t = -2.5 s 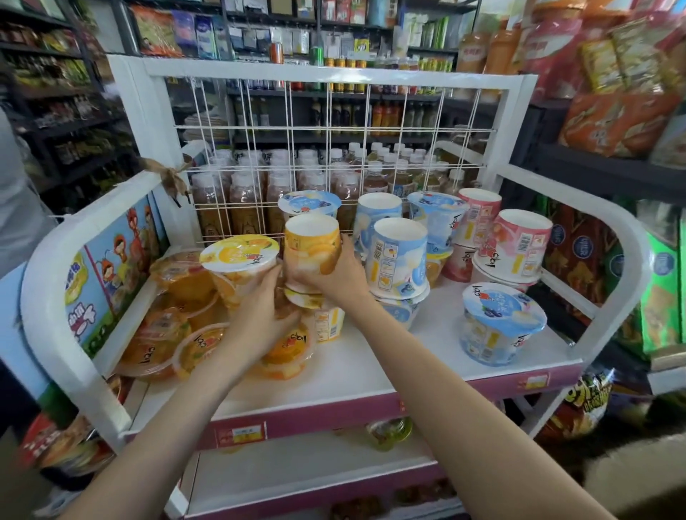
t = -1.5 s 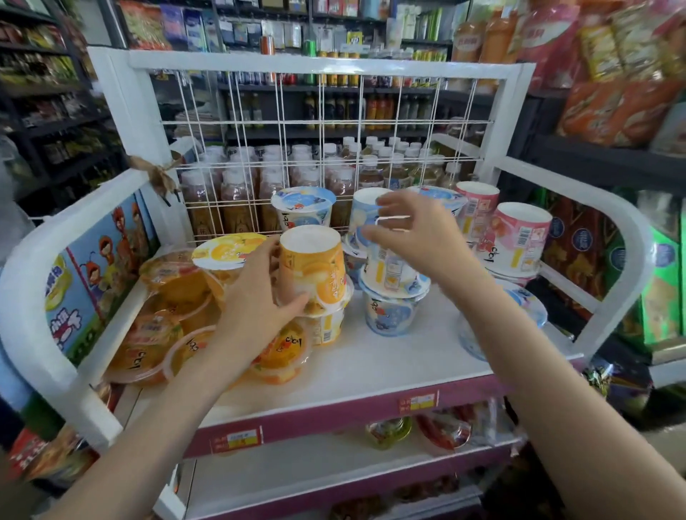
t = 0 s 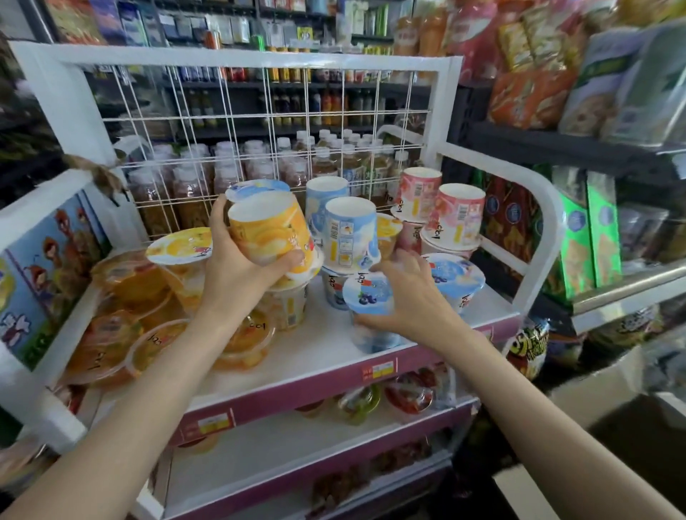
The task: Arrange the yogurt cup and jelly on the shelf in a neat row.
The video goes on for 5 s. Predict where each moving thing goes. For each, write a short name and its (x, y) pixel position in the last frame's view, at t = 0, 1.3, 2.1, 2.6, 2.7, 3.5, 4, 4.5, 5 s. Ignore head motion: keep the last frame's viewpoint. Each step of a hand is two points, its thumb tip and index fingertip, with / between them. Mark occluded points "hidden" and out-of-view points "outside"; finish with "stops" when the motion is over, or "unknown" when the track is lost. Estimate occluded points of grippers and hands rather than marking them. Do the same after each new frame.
yellow yogurt cup: (271, 235) (386, 197) (380, 189) stops
yellow yogurt cup: (287, 300) (287, 300) (282, 224) (407, 206) (402, 226) (399, 268) stops
yellow yogurt cup: (184, 264) (184, 264) (208, 268) (290, 239) (291, 241) (354, 157) (427, 203) (413, 225) (413, 218)
left hand: (305, 251)/(228, 187) (308, 245)/(299, 222) (235, 250)/(194, 224) (315, 220)/(286, 184) (316, 223)/(287, 186) (385, 131)/(352, 72) (377, 212)/(373, 195) (348, 272)/(331, 206) (346, 292)/(340, 230)
right hand: (350, 314)/(365, 266) (378, 162)/(385, 149) (265, 231)/(276, 182) (388, 207)/(404, 177) (387, 228)/(400, 197) (372, 197)/(367, 175) (428, 194)/(455, 160) (414, 257)/(426, 198) (399, 274)/(406, 236)

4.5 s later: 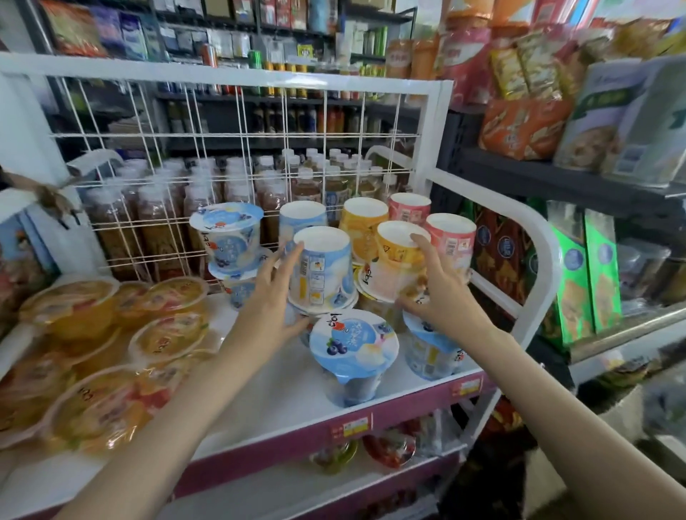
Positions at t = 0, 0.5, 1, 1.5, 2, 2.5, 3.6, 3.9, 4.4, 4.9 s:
blue yogurt cup: (354, 355) (354, 355) (279, 357) (252, 321) (249, 320) (243, 325) stops
left hand: (321, 314)/(302, 241) (316, 339)/(309, 271) (285, 388)/(264, 298) (234, 334)/(242, 307) (244, 321)/(254, 309) (233, 280)/(216, 251) (229, 249)/(225, 217) (219, 251)/(217, 215) (324, 302)/(319, 262) (316, 334)/(319, 292)
right hand: (396, 298)/(410, 233) (375, 322)/(386, 277) (295, 378)/(298, 337) (290, 310)/(288, 292) (301, 282)/(305, 242) (206, 230)/(234, 201) (309, 215)/(306, 216) (306, 216)/(307, 221) (406, 270)/(409, 252) (414, 349)/(423, 305)

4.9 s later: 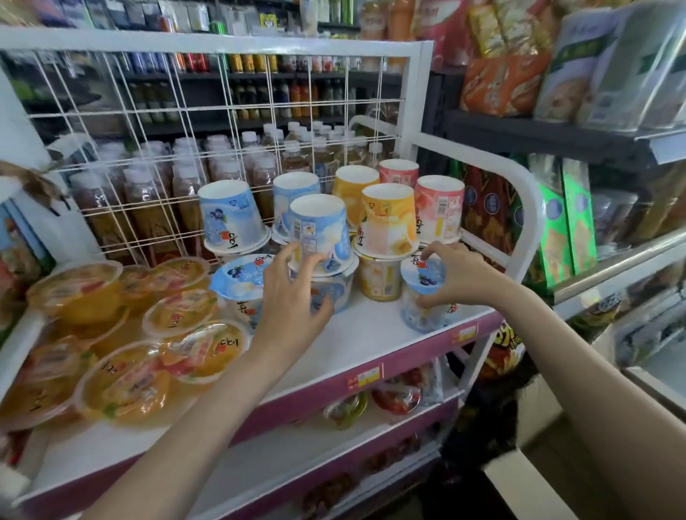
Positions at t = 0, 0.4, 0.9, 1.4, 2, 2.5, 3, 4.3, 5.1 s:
blue yogurt cup: (427, 292) (426, 292) (451, 281) (420, 303) (229, 286) (238, 251) (252, 246) (251, 252) (248, 256)
blue yogurt cup: (230, 215) (230, 215) (230, 215) (230, 215) (230, 215) (230, 215) (230, 215) (230, 215) (233, 197)
left hand: (324, 294)/(323, 254) (366, 294)/(373, 259) (378, 309)/(388, 261) (425, 336)/(383, 286) (218, 261)/(172, 229) (251, 236)/(209, 188) (272, 294)/(240, 213) (251, 229)/(228, 188) (241, 187)/(229, 167)
right hand: (415, 300)/(419, 260) (410, 294)/(411, 255) (445, 296)/(447, 244) (437, 303)/(433, 267) (269, 287)/(274, 263) (285, 228)/(325, 183) (306, 241)/(325, 206) (298, 204)/(312, 200) (280, 194)/(294, 186)

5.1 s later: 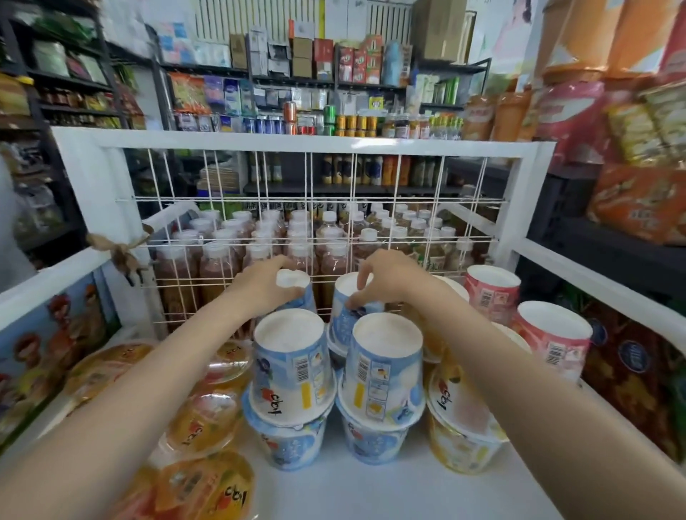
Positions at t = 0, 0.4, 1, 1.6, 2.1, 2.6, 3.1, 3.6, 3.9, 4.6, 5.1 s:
yellow yogurt cup: (472, 386) (472, 386) (472, 386) (472, 386) (472, 386) (472, 386) (467, 368) (469, 369) (468, 368) (477, 367) (473, 366)
blue yogurt cup: (384, 367) (384, 367) (380, 362) (377, 369) (370, 368) (375, 382) (379, 364) (380, 366) (382, 367) (374, 364) (374, 364)
pink yogurt cup: (550, 340) (550, 340) (550, 340) (550, 340) (550, 340) (550, 340) (550, 340) (550, 340) (550, 340) (535, 348) (532, 350)
left hand: (303, 283)/(297, 258) (306, 290)/(294, 275) (320, 420)/(305, 321) (282, 442)/(302, 351) (273, 441)/(291, 344) (360, 447)/(378, 369) (376, 440)/(394, 359) (377, 438)/(392, 361) (379, 434)/(394, 359) (466, 434)/(482, 345) (462, 425)/(474, 343)
right hand: (342, 300)/(361, 289) (340, 300)/(361, 289) (387, 389)/(367, 329) (378, 440)/(373, 343) (414, 433)/(366, 342) (496, 432)/(506, 330) (485, 419)/(478, 330) (460, 425)/(477, 336) (464, 423)/(478, 331) (518, 400)/(546, 320) (538, 407)/(551, 327)

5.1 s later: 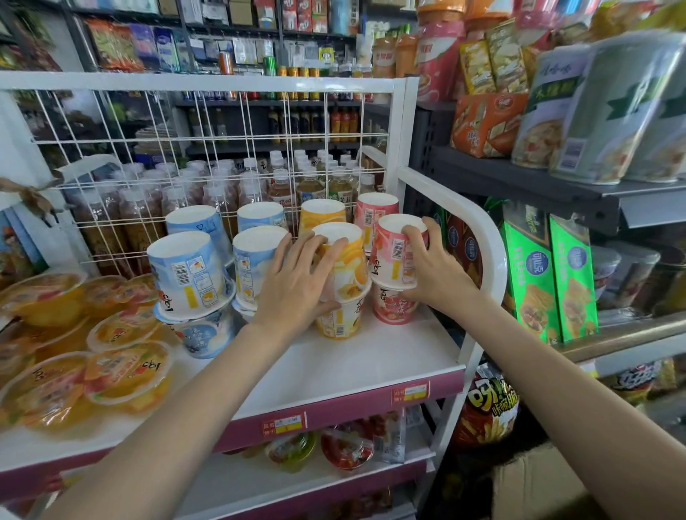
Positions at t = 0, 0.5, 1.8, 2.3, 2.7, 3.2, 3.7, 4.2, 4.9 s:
orange fruit jelly cup: (129, 375) (129, 375) (129, 375) (129, 375) (129, 375) (129, 375) (179, 377) (285, 353) (285, 353)
orange fruit jelly cup: (48, 393) (48, 393) (48, 393) (48, 393) (48, 393) (48, 393) (58, 387) (88, 396) (138, 379)
left hand: (335, 306)/(335, 240) (343, 303)/(340, 235) (323, 313)/(329, 244) (314, 303)/(328, 247) (218, 321)/(209, 266) (130, 359)/(117, 311) (80, 409)/(89, 349) (130, 413)/(142, 345) (43, 379)/(44, 336)
right hand: (395, 289)/(403, 228) (392, 285)/(398, 223) (395, 283)/(385, 218) (389, 274)/(386, 214) (289, 296)/(289, 231) (160, 350)/(189, 285) (165, 397)/(179, 363) (172, 372)/(188, 342) (170, 399)/(190, 347)

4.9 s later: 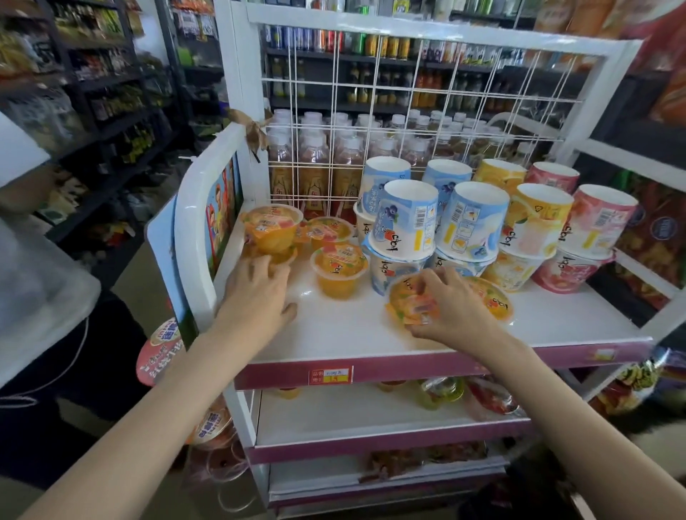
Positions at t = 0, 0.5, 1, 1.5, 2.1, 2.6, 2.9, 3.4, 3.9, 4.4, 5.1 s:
orange fruit jelly cup: (416, 303) (418, 279) stops
orange fruit jelly cup: (256, 286) (261, 285) (277, 292) (278, 301) (275, 307) (275, 307) (275, 307) (275, 307) (275, 307) (279, 306) (285, 274)
orange fruit jelly cup: (272, 227) (272, 227) (272, 227) (268, 224) (329, 201) (327, 216) (326, 216) (333, 210) stops
orange fruit jelly cup: (273, 255) (273, 255) (273, 255) (273, 255) hidden hidden hidden (310, 242) (296, 196) (285, 215) (285, 215)
orange fruit jelly cup: (340, 268) (330, 268) (341, 283) (352, 279) (352, 279) (352, 279) (352, 279) (352, 279) (352, 279) (352, 279) (329, 264)
left hand: (296, 295)/(289, 259) (296, 308)/(306, 270) (305, 301)/(294, 265) (296, 278)/(288, 257) (297, 241)/(298, 234) (301, 253)/(291, 222) (296, 264)/(287, 229) (329, 218)/(306, 185) (293, 238)/(283, 215) (311, 308)/(293, 267) (300, 289)/(300, 252)
right hand: (404, 327)/(412, 285) (320, 288)/(321, 260) (335, 307)/(333, 269) (259, 246)/(283, 199) (340, 197)/(324, 167) (334, 209)/(323, 193) (334, 209)/(319, 187) (318, 264)/(317, 218) (298, 207)/(290, 164) (307, 212)/(302, 188) (337, 286)/(322, 239)

